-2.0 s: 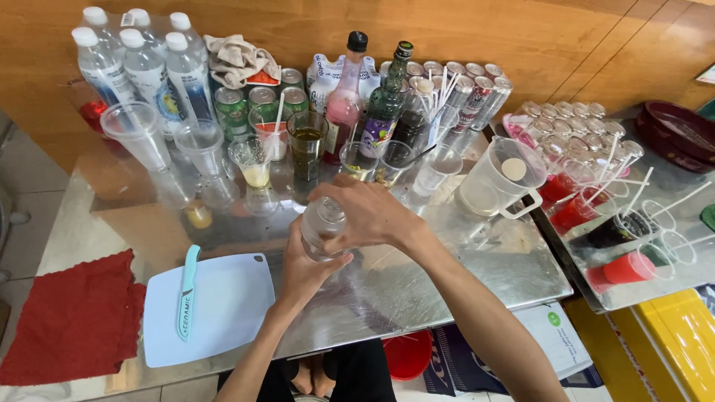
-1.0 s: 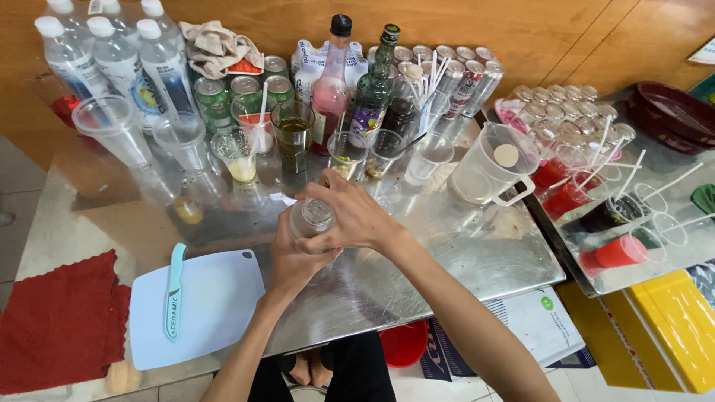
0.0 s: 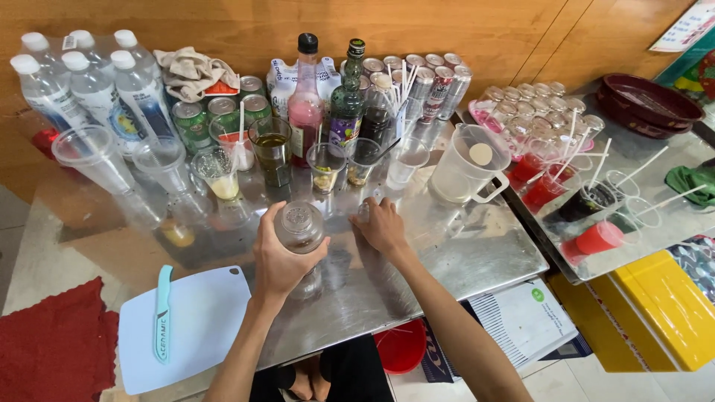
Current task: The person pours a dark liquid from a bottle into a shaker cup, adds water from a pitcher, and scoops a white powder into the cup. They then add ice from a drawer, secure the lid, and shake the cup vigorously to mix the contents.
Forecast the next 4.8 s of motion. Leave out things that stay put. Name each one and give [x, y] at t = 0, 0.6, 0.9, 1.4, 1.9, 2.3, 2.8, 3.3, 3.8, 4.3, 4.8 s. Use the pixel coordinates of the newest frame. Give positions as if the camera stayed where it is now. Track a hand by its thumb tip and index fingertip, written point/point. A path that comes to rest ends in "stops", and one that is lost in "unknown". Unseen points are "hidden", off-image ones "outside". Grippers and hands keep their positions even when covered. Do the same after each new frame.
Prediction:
clear plastic shaker with strainer lid: [299, 232] [297, 233] [296, 234] [297, 235] [296, 241] [292, 239] [333, 196] [308, 215] [373, 184] [375, 178] [379, 172]
small clear shaker cap: [366, 210] [301, 198] [298, 211] [297, 214] [293, 214] [291, 213] [368, 149] [346, 160] [441, 142] [439, 133] [450, 136]
left hand: [328, 243]/[283, 201] [336, 244]/[282, 211] [331, 245]/[280, 209] [326, 248]/[277, 209] [291, 289]/[254, 255] [286, 292]/[263, 266] [251, 274]/[248, 257] [235, 267]/[240, 261] [240, 266]/[248, 265] stops
right hand: [351, 219]/[366, 205] [292, 206]/[292, 179] [293, 224]/[290, 200] [291, 224]/[295, 202] [277, 271]/[324, 211] [269, 266]/[311, 214] [304, 211]/[381, 160] [285, 226]/[354, 174] [362, 187]/[410, 160] [363, 179]/[407, 153] [387, 169]/[409, 152]

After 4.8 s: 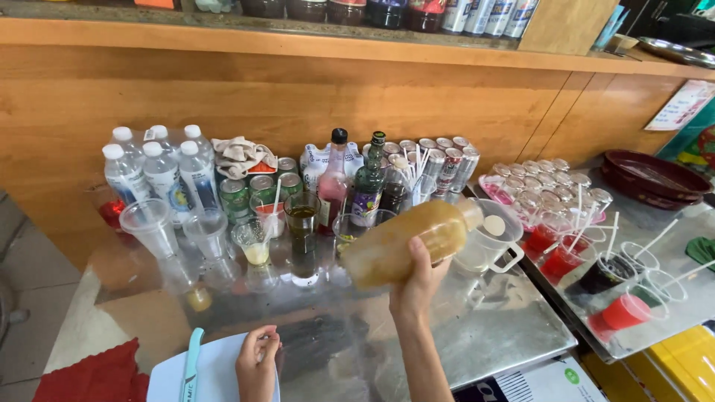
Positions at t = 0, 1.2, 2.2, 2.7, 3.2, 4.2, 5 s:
clear plastic shaker with strainer lid: [407, 242] [415, 253] [424, 253] [427, 263] [385, 272] [369, 293] [391, 280]
small clear shaker cap: [469, 213] [469, 215] [488, 237] [493, 248] [438, 236] [393, 242] [444, 238]
right hand: [415, 240]/[432, 225] [413, 255]/[445, 237] [430, 248]/[469, 238] [428, 258]/[470, 247] [379, 267]/[416, 251] [352, 303]/[404, 251] [390, 277]/[428, 253]

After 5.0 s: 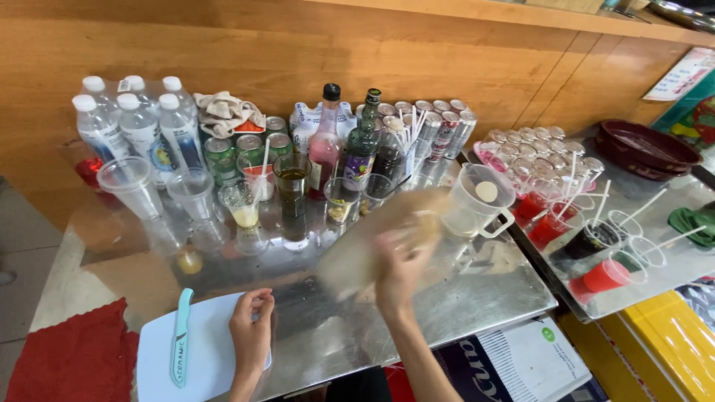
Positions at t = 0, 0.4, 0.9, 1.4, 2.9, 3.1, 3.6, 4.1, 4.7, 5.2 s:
clear plastic shaker with strainer lid: [382, 242] [408, 236] [401, 249] [374, 260] [404, 244] [415, 245] [370, 269] [376, 242] [404, 229] [429, 229]
small clear shaker cap: [437, 201] [474, 219] [463, 223] [420, 212] [456, 206] [484, 216] [412, 217] [427, 196] [468, 198] [504, 215]
right hand: [381, 240]/[420, 216] [417, 232]/[463, 223] [405, 247]/[455, 237] [371, 254]/[405, 223] [401, 247]/[443, 217] [426, 246]/[478, 237] [365, 262]/[408, 226] [363, 243]/[421, 210] [413, 225]/[445, 209] [443, 224]/[479, 217]

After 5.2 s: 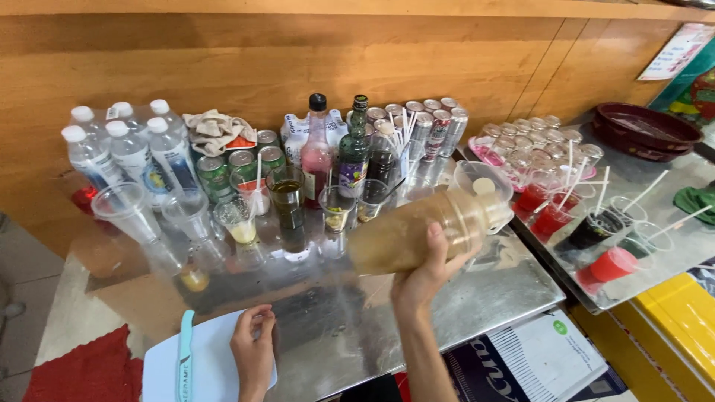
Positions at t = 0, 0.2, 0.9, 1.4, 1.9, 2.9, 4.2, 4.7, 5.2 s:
clear plastic shaker with strainer lid: [421, 233] [360, 273] [400, 234] [383, 252] [362, 273] [387, 272] [347, 266] [386, 247] [386, 240]
small clear shaker cap: [496, 213] [396, 218] [463, 207] [444, 216] [392, 213] [434, 219] [388, 206] [442, 205] [449, 200]
right hand: [433, 229]/[472, 217] [346, 276]/[399, 230] [415, 226]/[444, 212] [397, 239]/[398, 247] [355, 265]/[392, 227] [397, 260]/[423, 239] [350, 259]/[388, 221] [399, 235]/[429, 214] [406, 227]/[427, 212]

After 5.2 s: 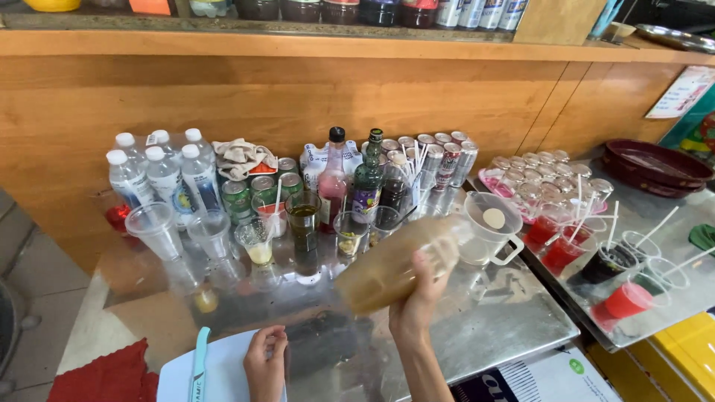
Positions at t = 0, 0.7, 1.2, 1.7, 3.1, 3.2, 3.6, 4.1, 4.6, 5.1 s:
clear plastic shaker with strainer lid: [398, 266] [359, 293] [369, 291] [352, 312] [371, 303] [394, 284] [366, 299] [364, 294] [378, 289] [376, 278]
small clear shaker cap: [458, 230] [387, 239] [392, 236] [371, 256] [409, 255] [449, 243] [395, 245] [390, 235] [418, 234] [425, 225]
right hand: [417, 254]/[437, 240] [350, 288]/[396, 250] [355, 288]/[403, 247] [336, 309]/[381, 265] [365, 295]/[407, 261] [404, 270]/[431, 246] [361, 293]/[399, 255] [361, 290]/[386, 249] [384, 278]/[403, 251] [393, 264]/[408, 239]

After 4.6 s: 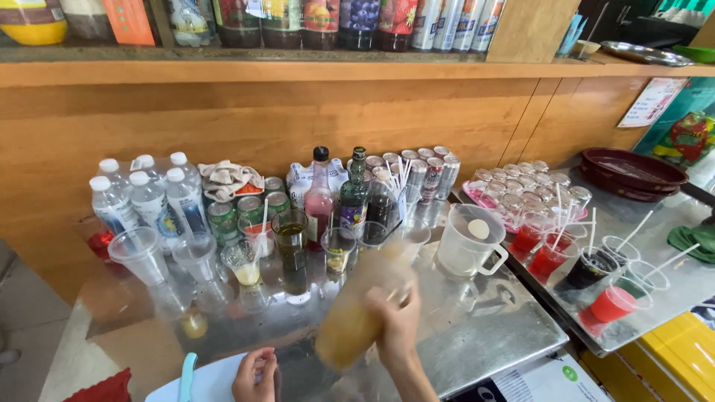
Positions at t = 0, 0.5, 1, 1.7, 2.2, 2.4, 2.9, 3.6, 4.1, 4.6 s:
clear plastic shaker with strainer lid: [364, 306] [360, 295] [393, 287] [345, 325] [365, 316] [372, 305] [337, 339] [316, 370] [299, 377] [224, 346]
small clear shaker cap: [401, 249] [407, 241] [446, 252] [371, 264] [402, 257] [408, 257] [363, 273] [292, 319] [253, 342] [153, 339]
left hand: [272, 354]/[274, 352] [271, 356]/[273, 353] [269, 356]/[273, 353] [271, 357]/[273, 351] [270, 357]/[274, 352] [270, 358]/[274, 353] [268, 351]/[271, 351] [323, 386]/[290, 322] [305, 380]/[266, 335] [214, 341]/[184, 331]
right hand: [369, 295]/[388, 267] [376, 281]/[391, 255] [425, 271]/[416, 258] [336, 319]/[364, 281] [370, 301]/[387, 274] [362, 301]/[411, 264] [332, 326]/[369, 286] [288, 383]/[309, 312] [340, 326]/[322, 320] [405, 343]/[392, 348]

